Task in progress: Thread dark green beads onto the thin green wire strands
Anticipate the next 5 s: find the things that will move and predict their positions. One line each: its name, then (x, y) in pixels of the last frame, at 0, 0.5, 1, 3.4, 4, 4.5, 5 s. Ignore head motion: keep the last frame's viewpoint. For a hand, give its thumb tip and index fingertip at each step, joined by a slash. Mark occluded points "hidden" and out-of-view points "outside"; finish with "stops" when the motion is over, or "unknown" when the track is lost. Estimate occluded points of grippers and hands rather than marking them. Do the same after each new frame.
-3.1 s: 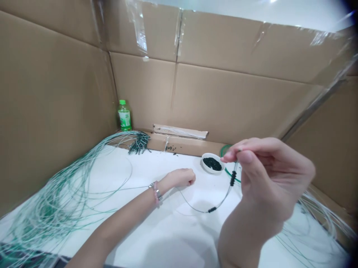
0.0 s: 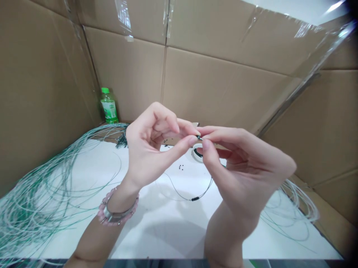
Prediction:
thin green wire strand with beads: (200, 197) (201, 201) (200, 201) (199, 182) (192, 185) (197, 188) (198, 187)
small dark green bead: (180, 168) (180, 168) (180, 168) hidden (186, 137) (191, 142) (192, 140)
left hand: (197, 139)/(182, 134) (200, 142)/(185, 138) (199, 145)/(187, 140) unknown
right hand: (203, 145)/(198, 144) (204, 146)/(201, 145) (204, 147)/(200, 144) (204, 135)/(203, 138) (191, 143)/(190, 143) (194, 149)/(193, 151) (195, 148)/(194, 149)

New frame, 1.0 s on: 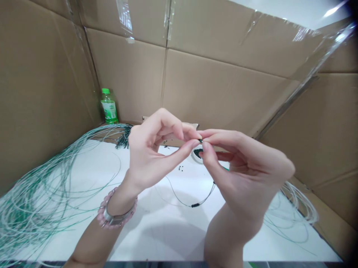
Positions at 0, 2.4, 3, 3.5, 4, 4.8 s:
thin green wire strand with beads: (201, 203) (199, 184) (193, 187) (197, 189) stops
small dark green bead: (179, 170) hidden (186, 138) (191, 144) stops
right hand: (204, 149)/(201, 146) (204, 137)/(203, 140) (191, 144)/(190, 144) (194, 151)/(194, 153) stops

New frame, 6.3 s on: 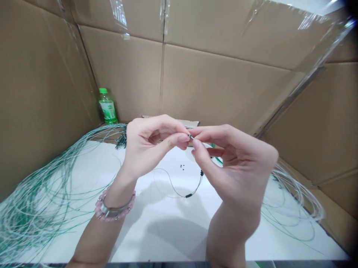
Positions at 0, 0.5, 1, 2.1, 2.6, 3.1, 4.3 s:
thin green wire strand with beads: (194, 193) (195, 197) (196, 190) (201, 186) (202, 183) (206, 194) (203, 196)
small dark green bead: (181, 166) (181, 166) (181, 166) (181, 166) (188, 151) (194, 137) hidden
left hand: (190, 136)/(190, 140) (189, 144)/(193, 145) (187, 141)/(193, 144) unknown
right hand: (194, 147)/(191, 142) (196, 151)/(191, 149) (195, 146)/(193, 148) (212, 135)/(212, 131) (207, 136)/(207, 135) (213, 134)/(213, 138) (199, 149)/(199, 147)

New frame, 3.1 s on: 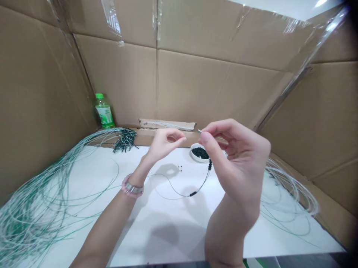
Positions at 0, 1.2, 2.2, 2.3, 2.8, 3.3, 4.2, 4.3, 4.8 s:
thin green wire strand with beads: (197, 191) (193, 194) (188, 198) (188, 196) (187, 196) (185, 194) (190, 195) (193, 192) (190, 193)
small dark green bead: (185, 138) (179, 138) (180, 138) (179, 138) (176, 135) (178, 130) (187, 140) stops
left hand: (189, 140)/(185, 141) (184, 141)/(186, 140) (186, 143)/(191, 138) (185, 141)/(189, 140) (182, 138)/(185, 134) (184, 135)/(185, 132) (185, 146)/(193, 144) stops
right hand: (203, 135)/(202, 139) (190, 149)/(189, 148) (190, 146)/(188, 150) (188, 146)/(187, 151) (185, 143)/(185, 150) (194, 139)/(193, 140) (194, 149)/(190, 151) (194, 150)/(190, 150) (193, 146)/(189, 149)

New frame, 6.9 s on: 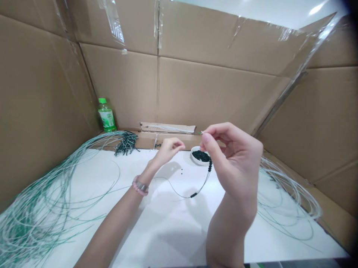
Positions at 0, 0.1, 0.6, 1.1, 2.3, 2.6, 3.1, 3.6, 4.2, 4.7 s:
thin green wire strand with beads: (198, 192) (197, 189) (189, 192) (189, 196) (191, 188) (191, 186) (187, 197) (191, 193) (192, 191) (182, 201)
small dark green bead: hidden (180, 132) (179, 134) (182, 137) (184, 136) (183, 136) (185, 139) stops
right hand: (205, 137)/(204, 140) (204, 135)/(203, 138) (188, 145)/(188, 144) (188, 149)/(188, 149) (189, 142)/(186, 143) (189, 141)/(183, 142) (192, 147)/(189, 146) (195, 149)/(189, 148) (195, 148)/(189, 148) (191, 148)/(189, 148)

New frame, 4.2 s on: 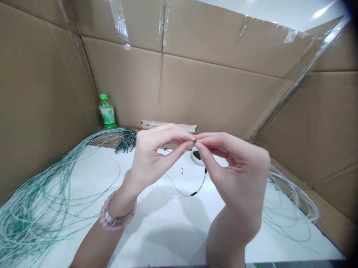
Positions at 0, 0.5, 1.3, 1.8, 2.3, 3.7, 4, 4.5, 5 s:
thin green wire strand with beads: (197, 191) (186, 201) (200, 186) (201, 184) (200, 188) (191, 196) stops
small dark green bead: (182, 173) (182, 173) (182, 173) hidden hidden (188, 143) stops
right hand: (200, 148)/(195, 147) (196, 148)/(194, 148) (205, 142)/(203, 145) (206, 143)/(204, 145) (205, 142)/(206, 144) (193, 151)/(194, 151) stops

